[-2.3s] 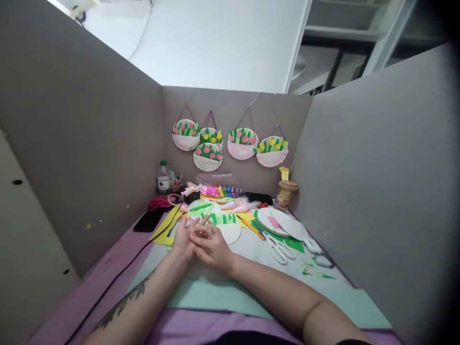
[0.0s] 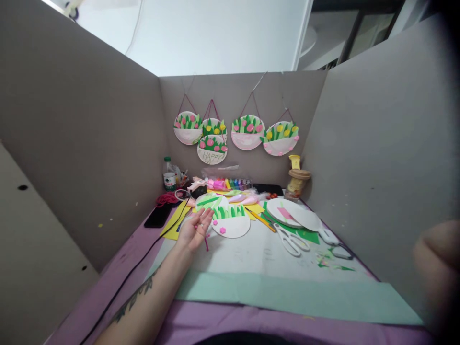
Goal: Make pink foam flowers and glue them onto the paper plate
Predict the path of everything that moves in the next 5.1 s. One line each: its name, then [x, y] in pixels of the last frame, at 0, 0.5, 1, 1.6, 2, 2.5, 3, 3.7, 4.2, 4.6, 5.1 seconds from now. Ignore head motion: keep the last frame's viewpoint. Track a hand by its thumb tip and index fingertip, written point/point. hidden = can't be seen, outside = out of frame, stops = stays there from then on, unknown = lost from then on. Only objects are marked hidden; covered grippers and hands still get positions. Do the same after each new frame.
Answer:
left hand: [201, 216]/[202, 208] [201, 214]/[205, 207] [185, 208]/[201, 201] [188, 207]/[205, 205] [184, 207]/[201, 202] [188, 207]/[204, 204] [190, 207]/[208, 206] [185, 206]/[205, 203] [188, 206]/[209, 204] stops

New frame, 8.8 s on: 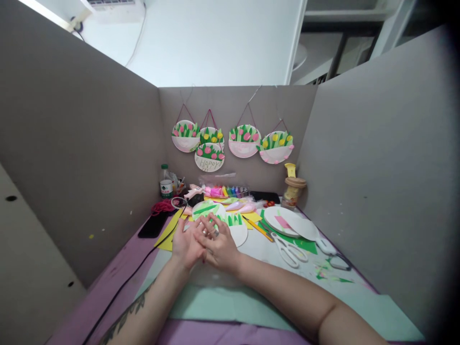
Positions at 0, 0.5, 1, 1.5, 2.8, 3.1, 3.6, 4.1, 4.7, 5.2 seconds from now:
left hand: [184, 216]/[205, 213] [183, 216]/[202, 212] [184, 217]/[204, 214] [185, 216]/[204, 212] [182, 215]/[201, 212] [185, 215]/[204, 213] [200, 234]/[199, 237] [202, 243]/[205, 244] [202, 244]/[203, 248] [201, 245]/[202, 249]
right hand: [195, 256]/[192, 237] [192, 267]/[190, 240] [191, 263]/[190, 237] [190, 269]/[188, 241] [204, 245]/[196, 240] [202, 241]/[200, 241] [210, 247]/[208, 247] stops

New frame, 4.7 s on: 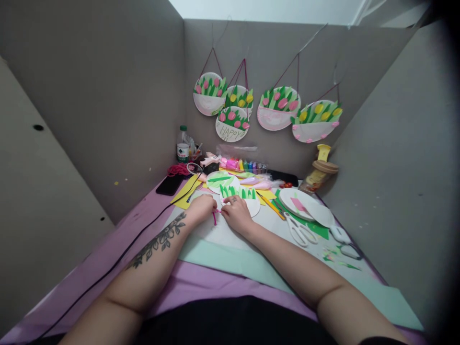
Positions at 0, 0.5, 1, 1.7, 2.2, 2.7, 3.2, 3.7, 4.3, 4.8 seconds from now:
light green paper piece: hidden hidden hidden [211, 203] [204, 204] [212, 213] stops
small pink foam clay piece: hidden hidden hidden hidden [216, 205] [219, 193] [223, 195] stops
right hand: [221, 211]/[221, 212] [220, 210]/[220, 211] [224, 208]/[219, 208] [225, 203]/[219, 202] [220, 206]/[215, 203] [224, 196]/[222, 194] [224, 195]/[224, 198] stops

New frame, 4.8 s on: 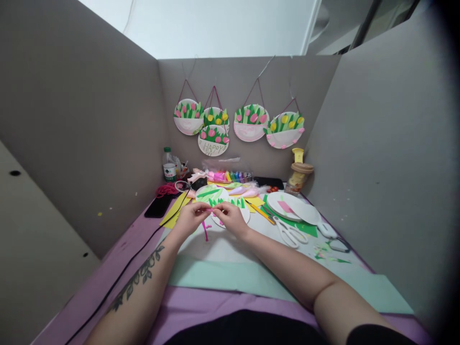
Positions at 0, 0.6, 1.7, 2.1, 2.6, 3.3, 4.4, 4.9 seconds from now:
left hand: [212, 211]/[211, 210] [211, 211]/[211, 210] [212, 212]/[212, 211] [205, 207]/[206, 206] [195, 196]/[200, 193] [185, 199]/[206, 196] [179, 196]/[204, 190] [180, 197]/[206, 192]
right hand: [214, 210]/[213, 212] [214, 210]/[214, 214] [215, 212]/[213, 215] [225, 204]/[225, 208] [210, 215]/[207, 216] [202, 231]/[199, 216] [204, 233]/[198, 220] [202, 237]/[197, 222]

